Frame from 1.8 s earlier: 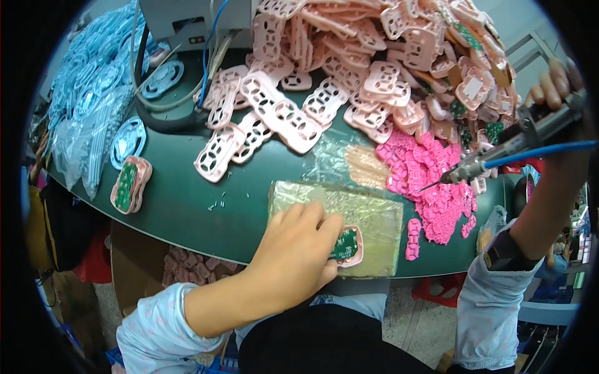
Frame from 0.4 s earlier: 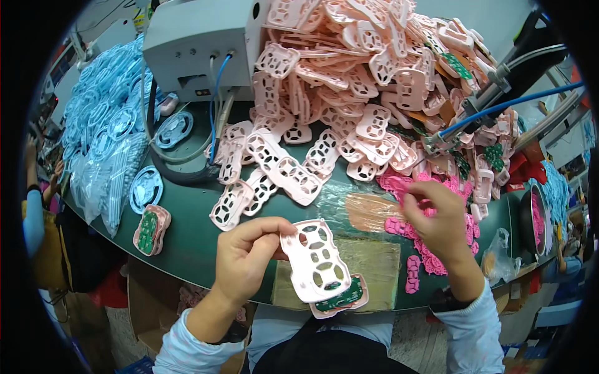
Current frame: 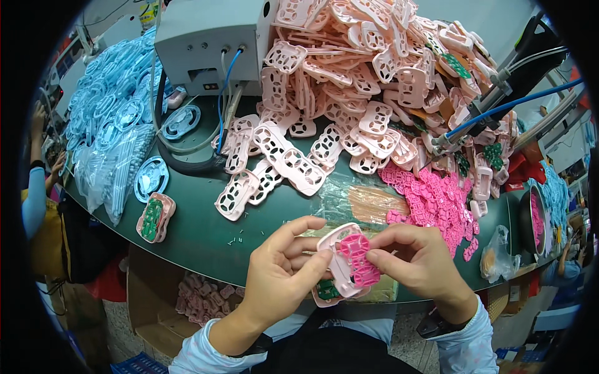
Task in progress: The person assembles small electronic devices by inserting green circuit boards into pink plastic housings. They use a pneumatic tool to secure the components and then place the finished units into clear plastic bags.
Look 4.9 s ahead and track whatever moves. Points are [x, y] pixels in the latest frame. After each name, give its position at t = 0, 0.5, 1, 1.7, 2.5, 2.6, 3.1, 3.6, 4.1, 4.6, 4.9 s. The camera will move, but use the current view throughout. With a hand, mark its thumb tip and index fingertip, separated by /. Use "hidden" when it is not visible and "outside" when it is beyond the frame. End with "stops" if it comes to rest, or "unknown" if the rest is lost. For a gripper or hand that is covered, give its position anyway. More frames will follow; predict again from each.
pink housing with green circuit board: [337, 291] [337, 291] [337, 291] [337, 291] [354, 272] [353, 273] [354, 294] [357, 292] [358, 283] [348, 281] [353, 270]
pale pink perforated cover: [344, 260] [349, 264] [358, 279] [353, 262] [359, 288] [357, 289] [356, 304] [358, 301] [360, 293] [346, 267] [353, 262]
bright pink button pad: [358, 259] [355, 262] [360, 276] [354, 259] [359, 286] [357, 287] [358, 291] [360, 295] [362, 299] [346, 262] [352, 258]
left hand: [326, 251]/[325, 226] [333, 268]/[336, 240] [340, 266]/[351, 256] [331, 262]/[338, 257] [338, 311]/[335, 273] [343, 316]/[337, 273] [332, 320]/[335, 286] [333, 310]/[346, 283] [336, 307]/[342, 275] [323, 269]/[329, 258] [336, 283]/[339, 256]
right hand: [371, 256]/[367, 249] [369, 252]/[375, 243] [393, 278]/[381, 240] [382, 255]/[378, 242] [379, 272]/[378, 264] [377, 273]/[377, 264] [381, 308]/[370, 270] [369, 312]/[363, 280] [381, 284]/[370, 263] [364, 287]/[363, 263] [362, 274]/[365, 252]

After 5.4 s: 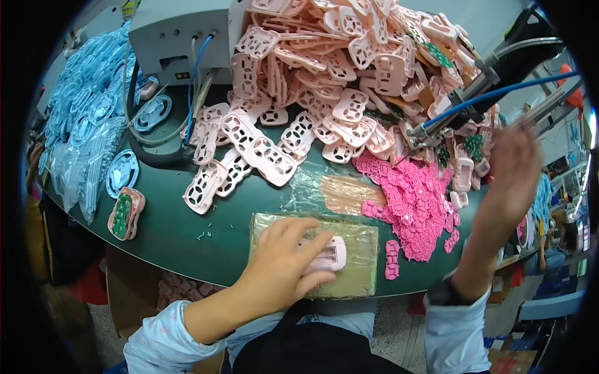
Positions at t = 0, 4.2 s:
pneumatic screwdriver with blue hose: [482, 84] [513, 193]
pink housing with green circuit board: [320, 253] [138, 323]
left hand: [318, 274]/[325, 237] [173, 291]/[173, 264]

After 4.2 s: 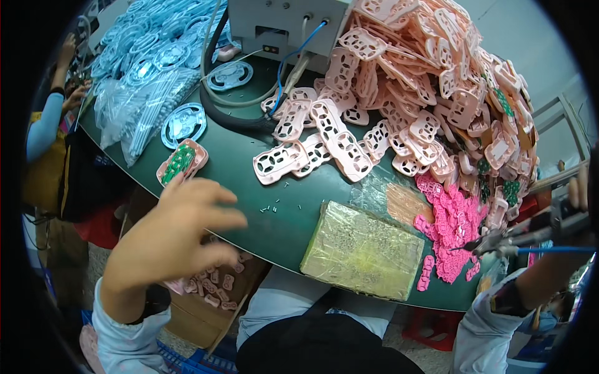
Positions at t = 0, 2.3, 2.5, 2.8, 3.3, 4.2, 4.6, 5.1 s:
pneumatic screwdriver with blue hose: [543, 227] [534, 138] stops
pink back housing with wires: hidden [404, 256] [408, 264] [411, 264] [385, 230] [387, 254] [376, 264] [379, 265]
green circuit board with brown back: hidden hidden hidden hidden [407, 263] [373, 262] [375, 257] [379, 252]
left hand: [228, 257]/[238, 228] [394, 278]/[394, 261] [394, 278]/[391, 266] [392, 278]/[388, 267] [387, 255]/[375, 228] [366, 272]/[367, 262] [367, 258]/[368, 249] [379, 260]/[385, 230]

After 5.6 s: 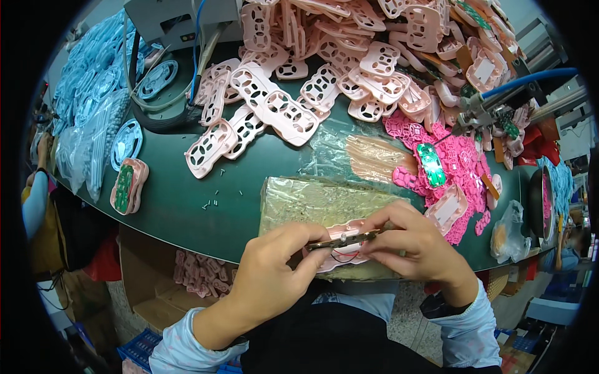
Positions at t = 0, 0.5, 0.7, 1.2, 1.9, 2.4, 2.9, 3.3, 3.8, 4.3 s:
green circuit board with brown back: [344, 240] [350, 256] [356, 264] [343, 283] [334, 248] [341, 254] [347, 279] [346, 241] [342, 239] [339, 239]
left hand: [323, 252]/[322, 235] [315, 258]/[326, 252] [321, 266]/[337, 260] [322, 290]/[332, 281] [305, 252]/[313, 243] [308, 259]/[318, 250] [320, 283]/[329, 273] [330, 260]/[343, 225] [327, 258]/[336, 222] [325, 262]/[335, 223]
right hand: [372, 258]/[366, 250] [376, 259]/[370, 248] [371, 251]/[368, 242] [363, 253]/[361, 239] [366, 256]/[360, 244] [369, 262]/[365, 249] [369, 257]/[370, 249] [383, 255]/[374, 233] [362, 266]/[364, 238] [358, 260]/[352, 248]

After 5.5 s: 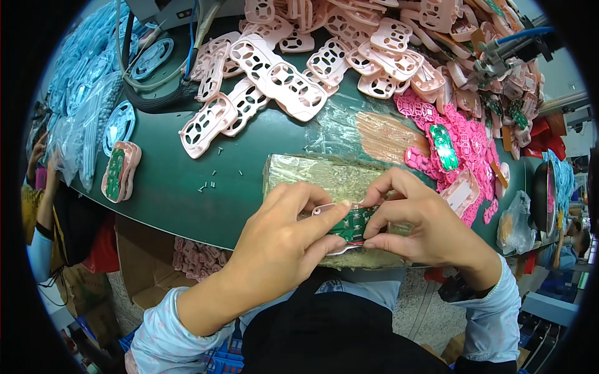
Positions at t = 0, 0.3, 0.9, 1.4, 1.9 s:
left hand: [332, 246]/[348, 208] [333, 246]/[349, 205] [328, 254]/[339, 226] [333, 252]/[343, 225] [343, 258]/[360, 233]
right hand: [373, 247]/[377, 236] [373, 242]/[366, 226] [379, 247]/[373, 232] [370, 245]/[370, 229] unknown

